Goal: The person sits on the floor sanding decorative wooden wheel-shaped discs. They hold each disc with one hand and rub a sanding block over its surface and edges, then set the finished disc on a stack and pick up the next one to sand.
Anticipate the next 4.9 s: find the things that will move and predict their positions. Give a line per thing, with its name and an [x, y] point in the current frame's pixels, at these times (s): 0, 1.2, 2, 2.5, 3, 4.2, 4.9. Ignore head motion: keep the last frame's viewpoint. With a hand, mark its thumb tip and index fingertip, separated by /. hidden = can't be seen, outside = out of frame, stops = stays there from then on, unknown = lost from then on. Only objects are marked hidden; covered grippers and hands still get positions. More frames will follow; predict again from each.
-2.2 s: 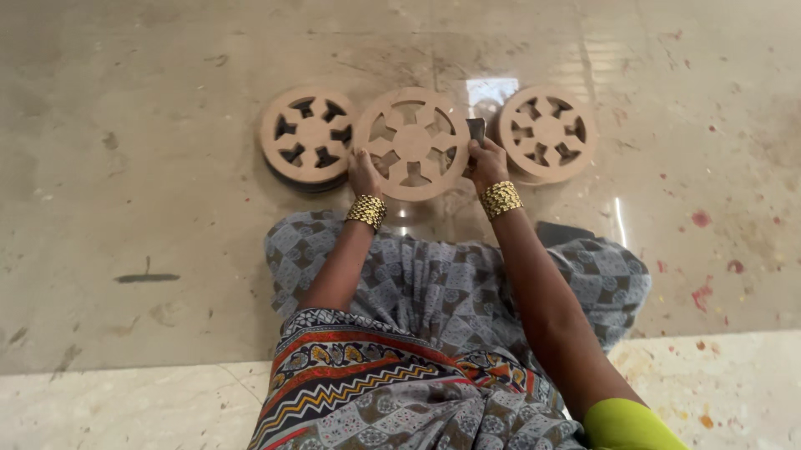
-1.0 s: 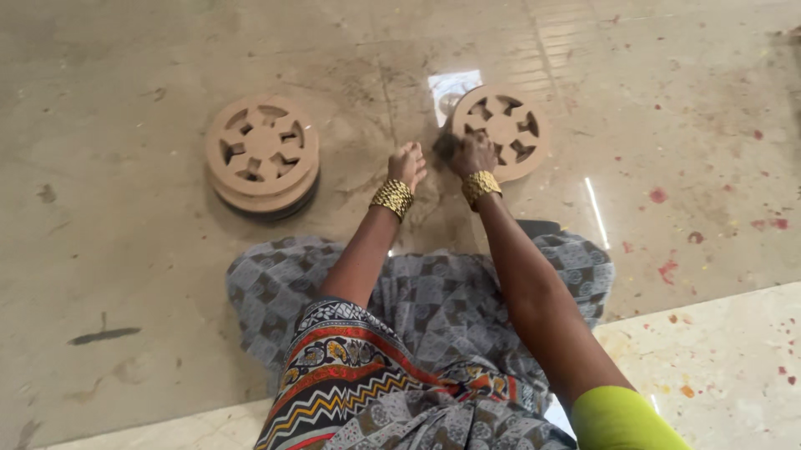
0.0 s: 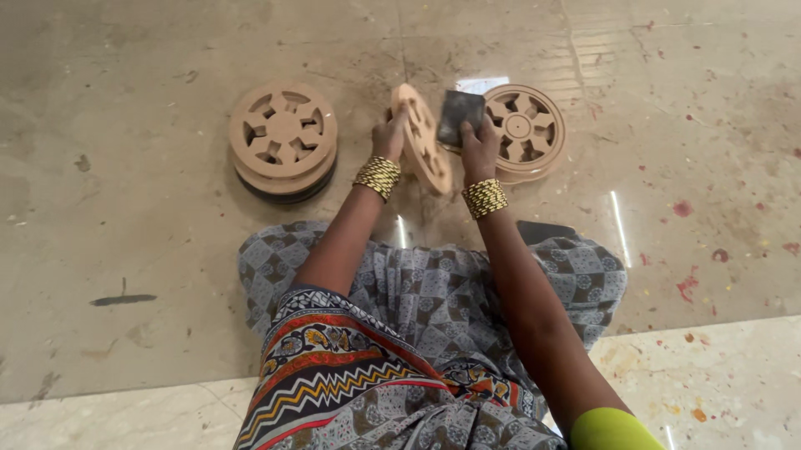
wooden wheel disc: [422, 139] [395, 157] [391, 169] [401, 174] [400, 176] [411, 167] [420, 152]
dark sanding block: [461, 119] [383, 127] [413, 116] [394, 130] [399, 127] [453, 131] [450, 117]
left hand: [411, 85]/[412, 91] [389, 121]/[386, 126] [405, 151]/[395, 133] [419, 134]/[409, 127] [413, 137]/[399, 128] [418, 157]/[406, 142] [434, 140]/[423, 119]
right hand: [459, 110]/[457, 98] [397, 144]/[390, 112] [421, 121]/[406, 100] [413, 126]/[394, 106] [406, 129]/[393, 106] [430, 130]/[430, 104] [456, 118]/[444, 85]

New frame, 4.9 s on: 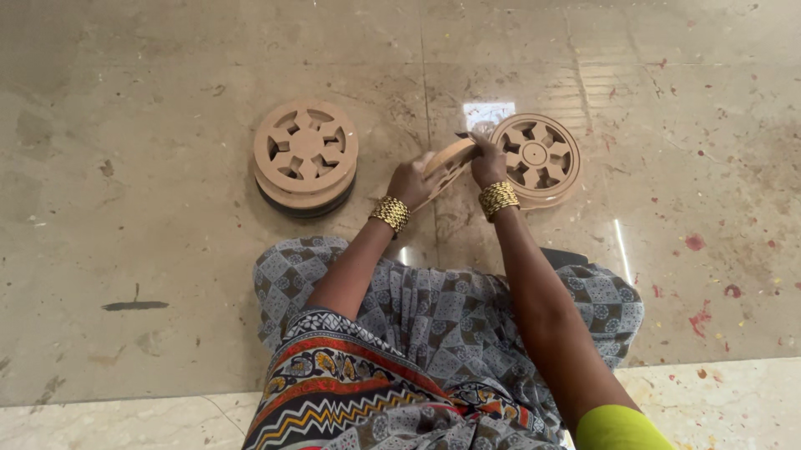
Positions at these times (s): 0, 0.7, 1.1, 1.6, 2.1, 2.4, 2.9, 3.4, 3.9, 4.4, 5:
wooden wheel disc: [441, 175] [442, 173] [431, 177] [437, 175] [441, 175] [428, 180] [425, 184] [431, 180] [435, 177] [424, 180] [434, 186]
dark sanding block: [469, 143] [466, 145] [441, 143] [469, 142] [471, 148] [430, 148] [433, 141] [465, 172] [421, 152] [447, 147] [465, 178]
left hand: [454, 164]/[443, 143] [448, 173]/[438, 155] [444, 162]/[427, 153] [447, 163]/[435, 152] [448, 169]/[436, 158] [442, 164]/[436, 155] [438, 163]/[416, 164] [431, 177]/[415, 167] [436, 166]/[425, 160] [433, 161]/[416, 155] [433, 181]/[416, 168]
right hand: [475, 144]/[465, 112] [467, 139]/[456, 125] [451, 145]/[432, 126] [467, 144]/[458, 124] [473, 152]/[463, 125] [446, 157]/[426, 132] [443, 159]/[431, 133] [443, 172]/[446, 156] [443, 169]/[418, 131] [450, 171]/[444, 138] [461, 169]/[451, 162]

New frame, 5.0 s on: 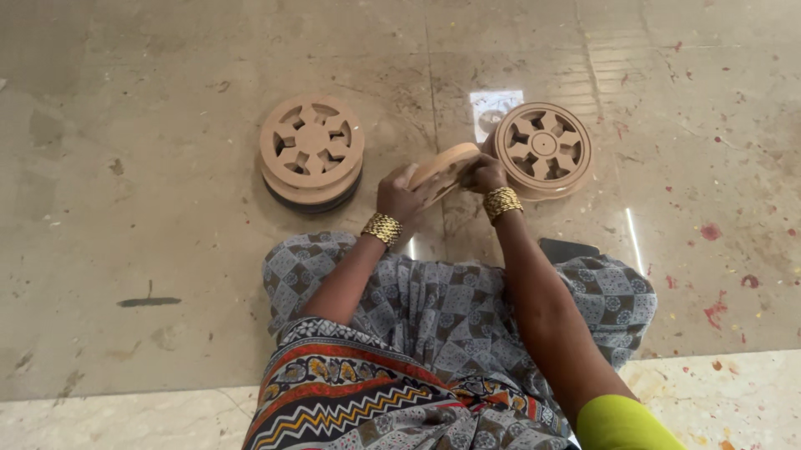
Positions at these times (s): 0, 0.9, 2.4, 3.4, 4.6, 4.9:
wooden wheel disc: [441, 177] [444, 170] [421, 164] [425, 187] [439, 186] [446, 187]
dark sanding block: [472, 169] [473, 140] [416, 151] [458, 149] [453, 151] [475, 159]
left hand: [439, 173]/[422, 159] [447, 168]/[430, 152] [401, 134]/[405, 143] [415, 179]/[402, 169] [452, 174]/[436, 159] [440, 190]/[424, 177]
right hand: [468, 160]/[457, 153] [472, 144]/[460, 122] [411, 174]/[419, 126] [455, 162]/[444, 141] [471, 171]/[446, 155] [477, 167]/[470, 148]

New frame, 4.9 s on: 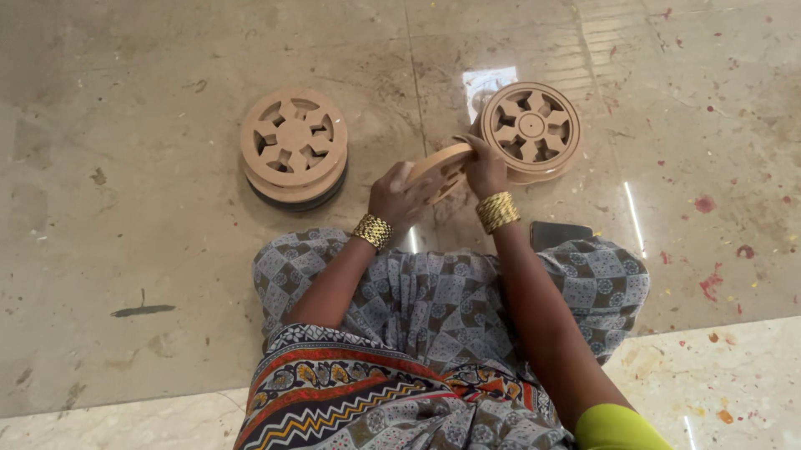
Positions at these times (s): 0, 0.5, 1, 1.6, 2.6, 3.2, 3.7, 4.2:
wooden wheel disc: [437, 176] [429, 169] [438, 168] [421, 156] [407, 162] [432, 170] [428, 172] [416, 175]
dark sanding block: [466, 145] [438, 131] [471, 139] [427, 149] [417, 162] [466, 153] [412, 154] [435, 131]
left hand: [431, 179]/[413, 167] [438, 160]/[416, 142] [436, 168]/[420, 154] [413, 132]/[412, 134] [387, 134]/[389, 143] [429, 178]/[416, 153] [425, 172]/[413, 157] [413, 163]/[401, 141]
right hand: [467, 153]/[460, 133] [458, 150]/[446, 119] [471, 141]/[461, 121] [410, 153]/[420, 123] [405, 165]/[414, 140] [454, 145]/[456, 137] [416, 161]/[403, 136] [446, 151]/[439, 113]

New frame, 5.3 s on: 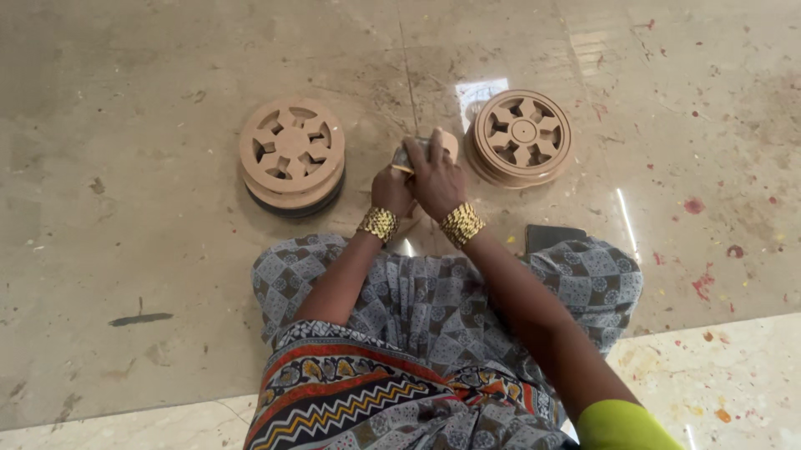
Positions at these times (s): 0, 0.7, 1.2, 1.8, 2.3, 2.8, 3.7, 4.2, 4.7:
wooden wheel disc: [423, 179] [411, 181] [413, 184] [430, 180] [426, 188] [429, 185] [425, 185] [421, 160] [401, 183]
dark sanding block: [408, 156] [411, 161] [411, 147] [470, 141] [456, 149] [421, 155] [440, 150] [461, 165] [424, 160]
left hand: [424, 166]/[415, 155] [407, 165]/[391, 153] [409, 171]/[395, 158] [430, 187]/[410, 163] [421, 185]/[407, 169] [425, 180]/[413, 161] [434, 176]/[413, 164] [415, 121]/[383, 102] [393, 140]/[391, 135]
right hand: [415, 169]/[409, 136] [414, 174]/[420, 130] [410, 159]/[415, 113] [462, 142]/[449, 119] [449, 158]/[446, 137] [425, 171]/[410, 142] [439, 158]/[431, 135] [444, 171]/[444, 149] [421, 161]/[428, 157]

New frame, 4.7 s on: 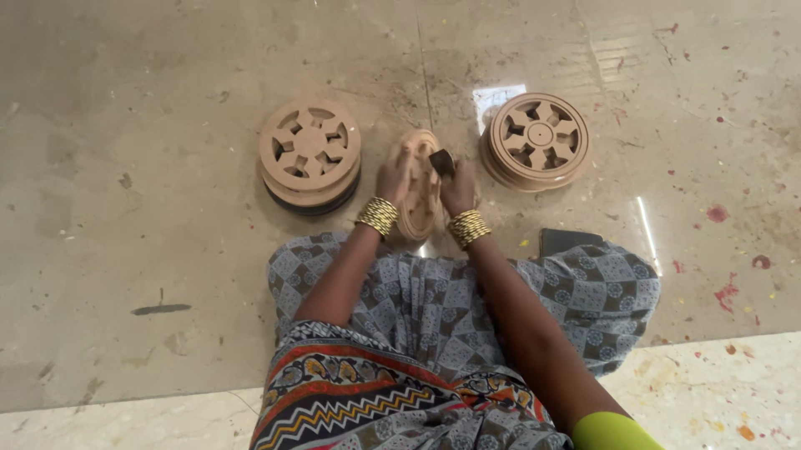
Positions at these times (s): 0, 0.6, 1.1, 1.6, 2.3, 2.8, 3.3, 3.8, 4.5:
wooden wheel disc: [418, 185] [427, 185] [434, 190] [436, 182] [435, 182] [436, 182] [436, 175] [438, 176] [435, 184]
dark sanding block: [442, 162] [422, 152] [446, 152] [451, 152] [440, 182] [450, 185] [443, 191] [439, 160] [472, 165]
left hand: [411, 143]/[409, 138] [414, 140]/[420, 143] [441, 180]/[433, 156] [442, 143]/[440, 141] [408, 152]/[408, 152] [434, 142]/[434, 144] [429, 135]/[429, 137] [431, 137]/[435, 141] [441, 175]/[432, 156]
right hand: [438, 163]/[445, 160] [424, 161]/[426, 139] [454, 157]/[441, 136] [440, 150]/[447, 127] [437, 182]/[437, 172] [439, 184]/[444, 159] [433, 192]/[435, 168] [435, 173]/[446, 137] [463, 168]/[460, 136]

